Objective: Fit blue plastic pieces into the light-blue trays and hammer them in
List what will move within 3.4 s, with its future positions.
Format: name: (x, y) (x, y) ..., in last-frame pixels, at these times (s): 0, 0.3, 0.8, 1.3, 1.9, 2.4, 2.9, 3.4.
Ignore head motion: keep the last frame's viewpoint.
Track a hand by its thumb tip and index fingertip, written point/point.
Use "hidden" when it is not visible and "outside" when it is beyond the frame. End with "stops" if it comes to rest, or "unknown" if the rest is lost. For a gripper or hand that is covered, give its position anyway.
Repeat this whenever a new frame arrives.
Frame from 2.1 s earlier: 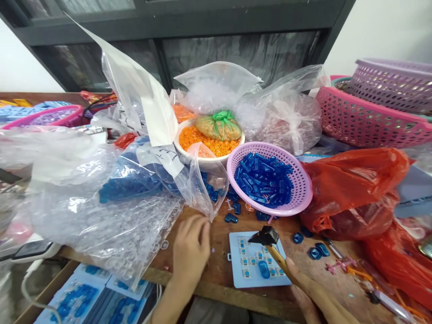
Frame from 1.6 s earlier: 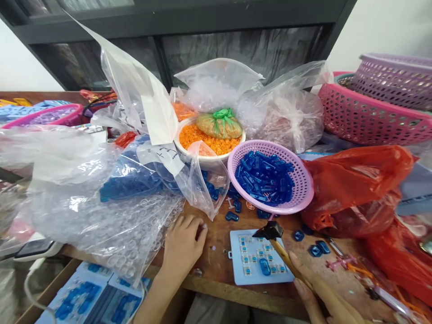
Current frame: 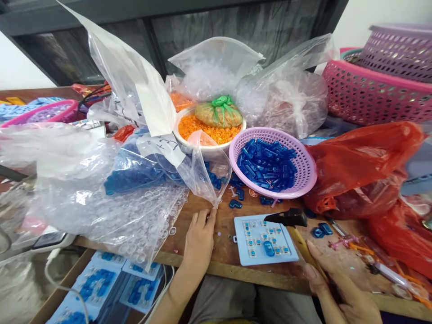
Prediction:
wooden-handled hammer: (297, 234) (297, 234) (295, 232) (293, 231) (281, 231) (272, 232) (272, 230) hidden
small clear plastic ring: (213, 236) (212, 221) hidden hidden hidden hidden hidden hidden
left hand: (206, 220)/(216, 208) (204, 225)/(210, 218) (217, 214)/(222, 213) (219, 219)/(220, 216) (242, 225)/(247, 224) (242, 227)/(249, 225) (177, 233)/(184, 230) (200, 224)/(203, 221)
right hand: (309, 272)/(305, 250) (307, 271)/(304, 247) (305, 267)/(302, 245) (307, 267)/(303, 245) (299, 268)/(294, 241) (298, 272)/(292, 244) (292, 264)/(286, 238) unknown

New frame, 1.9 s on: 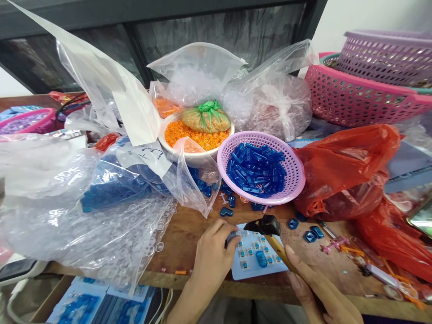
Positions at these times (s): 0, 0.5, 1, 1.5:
wooden-handled hammer: (273, 239) (264, 242) (264, 239) hidden
left hand: (234, 235)/(239, 233) (233, 238)/(241, 235) (164, 250)/(172, 245) (188, 238)/(192, 234)

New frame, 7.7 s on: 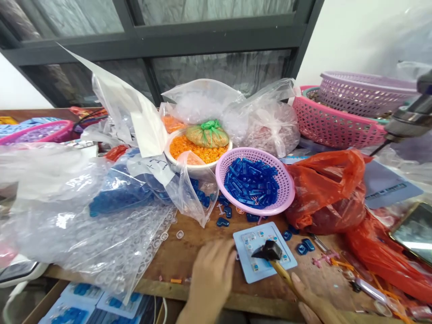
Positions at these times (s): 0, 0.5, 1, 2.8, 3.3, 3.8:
light-blue tray: (265, 251) (265, 251) (265, 251) (252, 256) (239, 263) (239, 263)
left hand: (235, 251)/(241, 248) (190, 233)/(196, 231) (196, 234)/(197, 234) (235, 277)/(247, 274) (175, 236)/(182, 232) (185, 233)/(187, 230)

